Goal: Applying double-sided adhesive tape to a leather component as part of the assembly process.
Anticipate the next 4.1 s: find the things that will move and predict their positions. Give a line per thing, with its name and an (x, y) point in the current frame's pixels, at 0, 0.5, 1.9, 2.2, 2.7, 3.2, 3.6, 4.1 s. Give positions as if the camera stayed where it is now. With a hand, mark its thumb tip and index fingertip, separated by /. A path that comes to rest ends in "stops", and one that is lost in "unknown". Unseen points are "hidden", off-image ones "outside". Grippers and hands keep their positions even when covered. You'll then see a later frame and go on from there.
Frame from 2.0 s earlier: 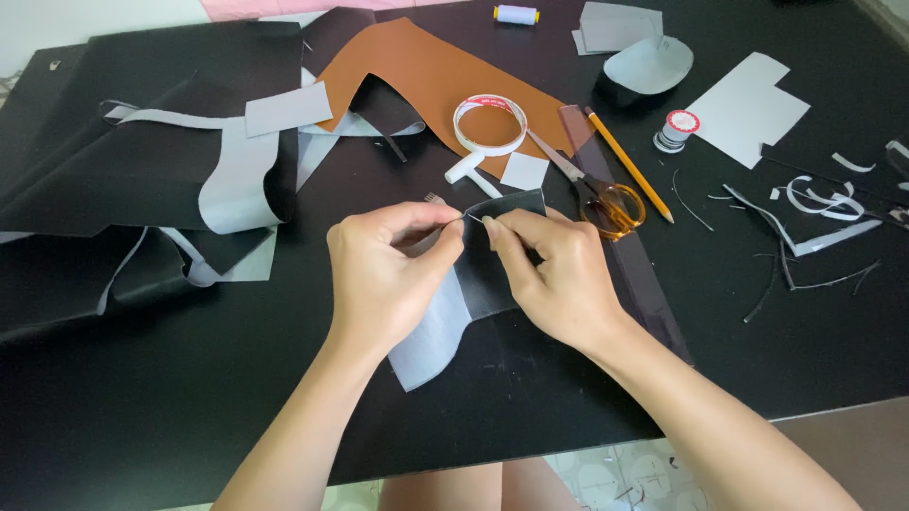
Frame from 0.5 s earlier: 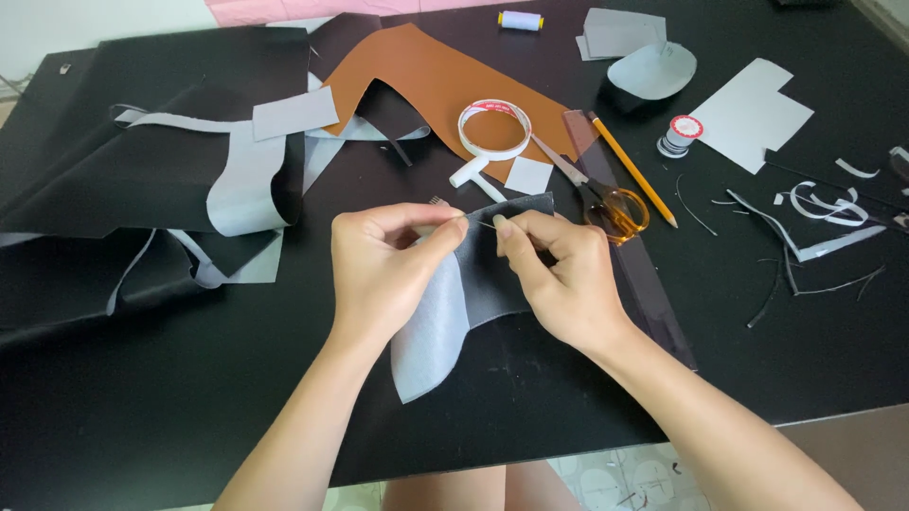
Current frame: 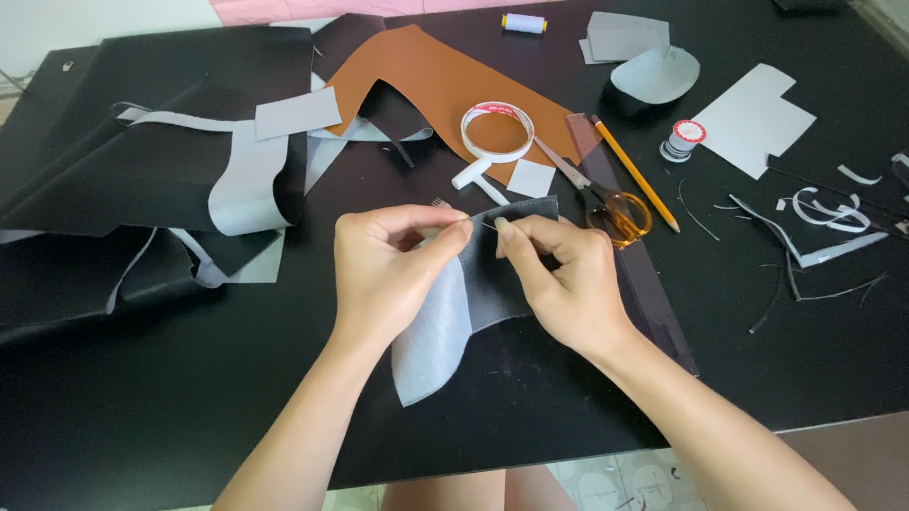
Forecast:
left hand: (475, 229)/(467, 214) (476, 229)/(469, 211) (468, 227)/(465, 210) (471, 232)/(470, 214) (475, 233)/(469, 214) (474, 235)/(469, 216) (499, 241)/(493, 227) (466, 220)/(463, 210)

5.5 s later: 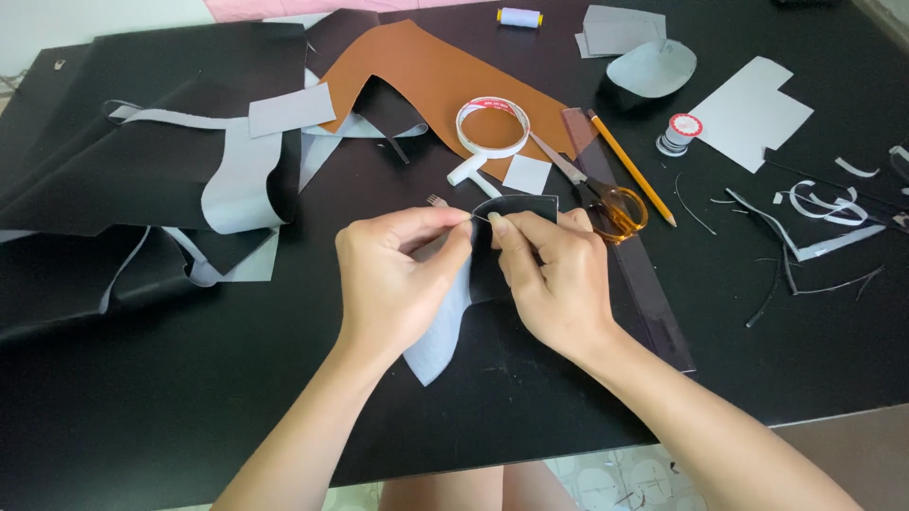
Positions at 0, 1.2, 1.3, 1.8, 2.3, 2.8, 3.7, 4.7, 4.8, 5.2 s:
black and gray leather piece: (469, 281) (463, 279) (461, 279) (462, 281) (464, 283) (465, 276) (470, 272) (469, 276) (470, 275) (487, 283)
left hand: (471, 227)/(472, 214) (467, 224)/(464, 210) (469, 225)/(465, 208) (466, 223)/(458, 203) (460, 221)/(457, 206) (478, 228)/(465, 214) (473, 225)/(475, 212) (471, 224)/(466, 205) (476, 224)/(468, 208) (495, 234)/(496, 231)

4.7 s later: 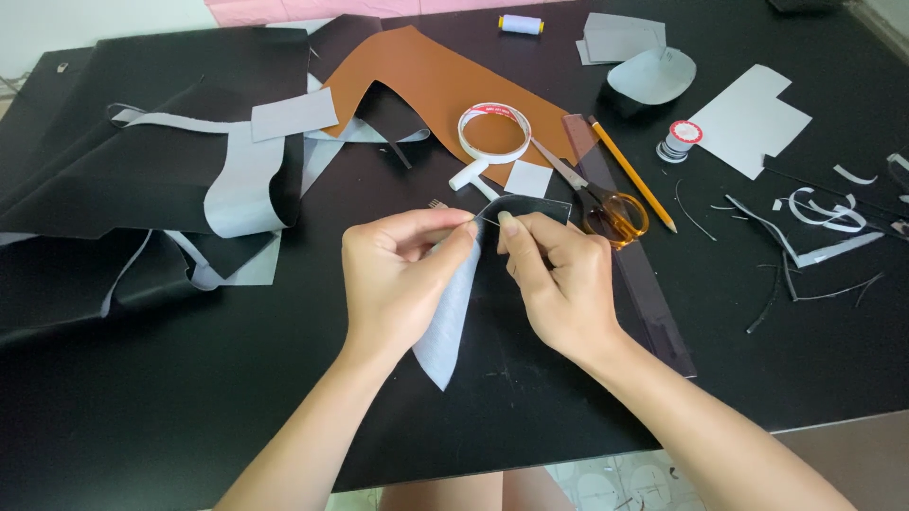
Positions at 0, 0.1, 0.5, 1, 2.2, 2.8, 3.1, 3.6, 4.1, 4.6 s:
black and gray leather piece: (472, 282) (473, 281) (490, 290) (460, 276) (465, 276) (465, 277) (464, 277) (464, 281) (467, 280) (488, 289)
left hand: (475, 230)/(469, 211) (479, 230)/(471, 215) (498, 241)/(500, 238) (467, 223)/(462, 211) (464, 227)/(455, 210) (463, 228)/(455, 211) (460, 225)/(458, 212) (458, 226)/(455, 212) (460, 224)/(466, 224) (480, 234)/(484, 242)
right hand: (513, 216)/(493, 251) (512, 218)/(492, 253) (510, 219)/(493, 263) (494, 228)/(477, 249) (506, 221)/(487, 258) (505, 227)/(481, 258) (503, 229)/(478, 256) (504, 230)/(477, 257) (505, 230)/(480, 256) (505, 216)/(486, 259)

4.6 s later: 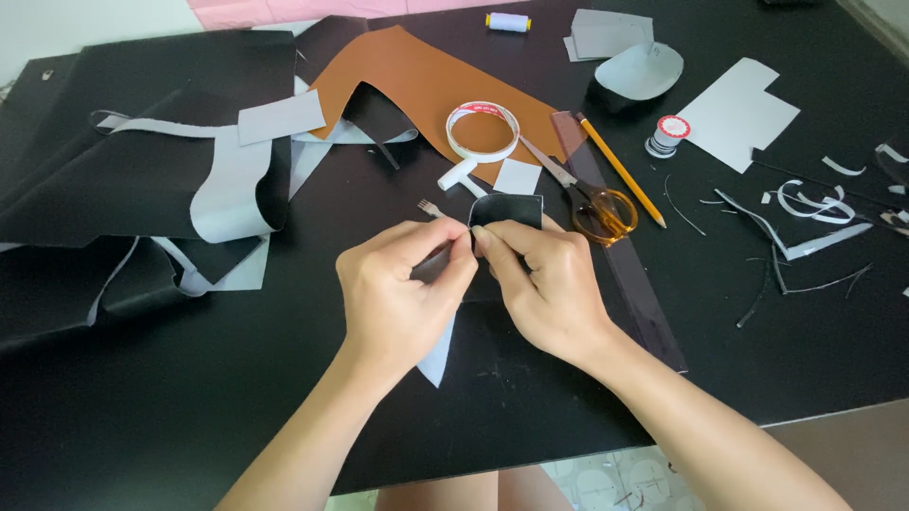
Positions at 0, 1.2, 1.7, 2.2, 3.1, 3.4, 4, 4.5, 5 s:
black and gray leather piece: (474, 288) (450, 282) (453, 280) (453, 280) (457, 276) (458, 276) (456, 278) (474, 285) (471, 288)
left hand: (465, 233)/(468, 241) (438, 233)/(444, 209) (447, 230)/(446, 209) (447, 228)/(446, 209) (452, 228)/(440, 211) (450, 229)/(442, 214) (449, 226)/(446, 214) (450, 235)/(461, 239) (462, 226)/(460, 230)

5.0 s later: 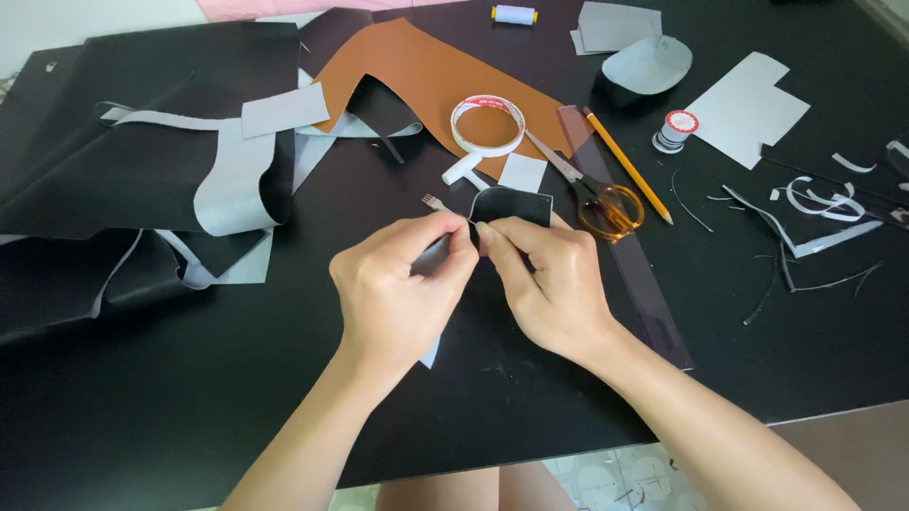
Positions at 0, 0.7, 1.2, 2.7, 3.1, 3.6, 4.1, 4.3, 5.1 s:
black and gray leather piece: (476, 284) (451, 274) (453, 272) (462, 300) (461, 292) (483, 299) (474, 293) (447, 254) (467, 259)
small thin metal blade: (473, 223) (490, 214) (504, 195) (479, 236) (473, 229) (481, 230) (479, 224) (508, 212) (529, 177)
left hand: (467, 222)/(466, 226) (453, 237)/(443, 208) (442, 219)/(437, 204) (462, 243)/(473, 237) (460, 232)/(459, 221) (468, 234)/(469, 240) (467, 226)/(464, 226) (412, 210)/(421, 201) (433, 209)/(429, 193)
right hand: (496, 221)/(468, 248) (517, 213)/(493, 257) (528, 201)/(510, 250) (499, 238)/(496, 276) (491, 236)/(481, 249) (495, 228)/(486, 249) (495, 224)/(491, 244) (534, 218)/(523, 242) (545, 176)/(522, 212)

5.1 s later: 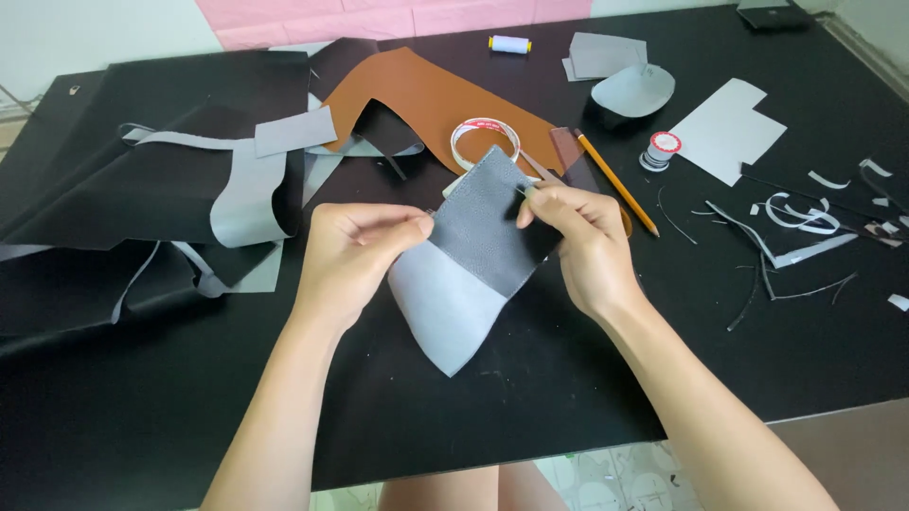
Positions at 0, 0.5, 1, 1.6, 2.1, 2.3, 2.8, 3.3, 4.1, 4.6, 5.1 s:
black and gray leather piece: (466, 267) (465, 325) (466, 326) (468, 333) (468, 332) (467, 331) (466, 323) (478, 329) (467, 316) (474, 333) (477, 335)
small thin metal blade: (523, 192) (483, 237) (484, 223) (477, 230) (478, 227) (478, 226) (478, 224) (482, 230) (470, 226) (470, 232) hidden
left hand: (435, 220)/(431, 206) (452, 239)/(449, 218) (457, 235)/(443, 212) (468, 240)/(453, 219) (467, 238)/(455, 222) (469, 238)/(457, 221) (463, 234)/(460, 220) (462, 234)/(472, 237) (456, 220)/(457, 222) (463, 240)/(462, 206) (461, 240)/(458, 216)
right hand: (537, 191)/(517, 224) (498, 232)/(495, 272) (503, 223)/(494, 262) (492, 232)/(478, 264) (494, 232)/(480, 264) (495, 231)/(481, 263) (495, 231)/(485, 259) (505, 243)/(493, 270) (484, 236)/(482, 276) (482, 241)/(481, 267) (484, 244)/(486, 273)

